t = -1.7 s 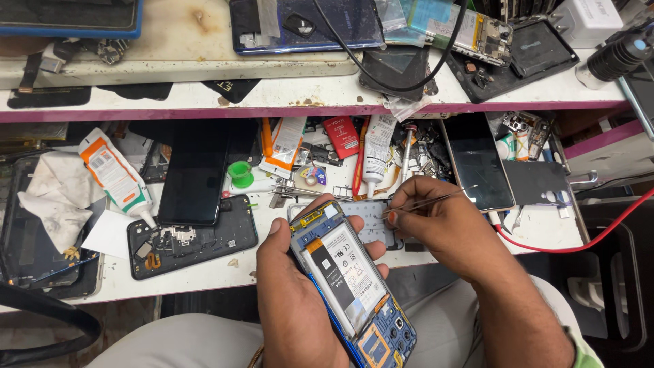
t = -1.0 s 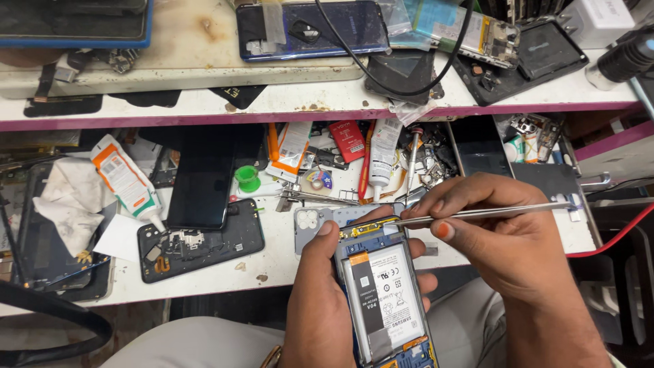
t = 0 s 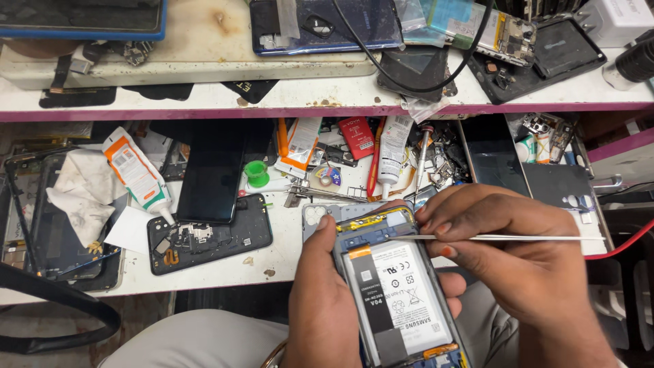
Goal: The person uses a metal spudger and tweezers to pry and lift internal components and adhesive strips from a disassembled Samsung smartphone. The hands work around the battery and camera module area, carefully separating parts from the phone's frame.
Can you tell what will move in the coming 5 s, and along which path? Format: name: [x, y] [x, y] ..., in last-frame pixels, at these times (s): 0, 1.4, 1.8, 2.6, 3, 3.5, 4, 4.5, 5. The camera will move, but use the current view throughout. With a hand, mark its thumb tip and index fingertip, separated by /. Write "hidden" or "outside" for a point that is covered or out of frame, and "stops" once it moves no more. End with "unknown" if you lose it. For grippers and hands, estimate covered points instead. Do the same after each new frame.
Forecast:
opened blue Samsung smartphone: [401, 300] [400, 306] [399, 296] [393, 290] [394, 293] [381, 288] [383, 287] [383, 289] [397, 302]
long metal tweezers: [496, 238] [512, 250] [497, 242] [495, 247] [470, 229] [464, 196] [452, 200] [447, 201] [502, 214]
left hand: [323, 216]/[420, 219] [324, 215]/[433, 225] [321, 214]/[425, 221] [316, 219]/[402, 208] [313, 216]/[417, 218] [298, 216]/[387, 219] [303, 218]/[385, 216] [305, 220]/[385, 220] [332, 223]/[404, 219]
right hand: [445, 246]/[445, 240] [453, 254]/[459, 248] [452, 251]/[455, 243] [442, 246]/[441, 234] [436, 241]/[443, 231] [430, 211]/[428, 203] [420, 216]/[414, 208] [427, 216]/[415, 210] [465, 224]/[469, 214]

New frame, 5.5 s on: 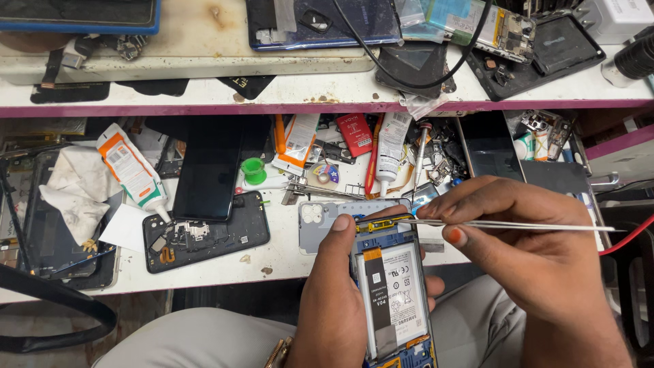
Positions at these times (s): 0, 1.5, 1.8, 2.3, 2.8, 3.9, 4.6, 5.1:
opened blue Samsung smartphone: [393, 297] [398, 312] [397, 309] [395, 297] [404, 312] [284, 251] [257, 256] [199, 259]
long metal tweezers: [506, 225] [502, 219] [499, 217] [508, 225] [505, 216] [421, 287] [410, 225] [429, 199]
white pull-out desk tray with clutter: [289, 205] [289, 205] [289, 205] [289, 205] [289, 205] [289, 205] [294, 161] [303, 141]
left hand: [338, 219]/[403, 215] [339, 220]/[421, 216] [332, 217]/[415, 209] [337, 215]/[412, 213] [338, 213]/[430, 211] [169, 206]/[256, 164] [124, 230]/[218, 174] [138, 225]/[197, 204]
right hand: [454, 234]/[453, 222] [463, 234]/[468, 225] [461, 230]/[464, 220] [451, 230]/[453, 217] [464, 229]/[467, 217] [402, 320]/[397, 316] [395, 249]/[394, 242] [410, 218]/[410, 211]

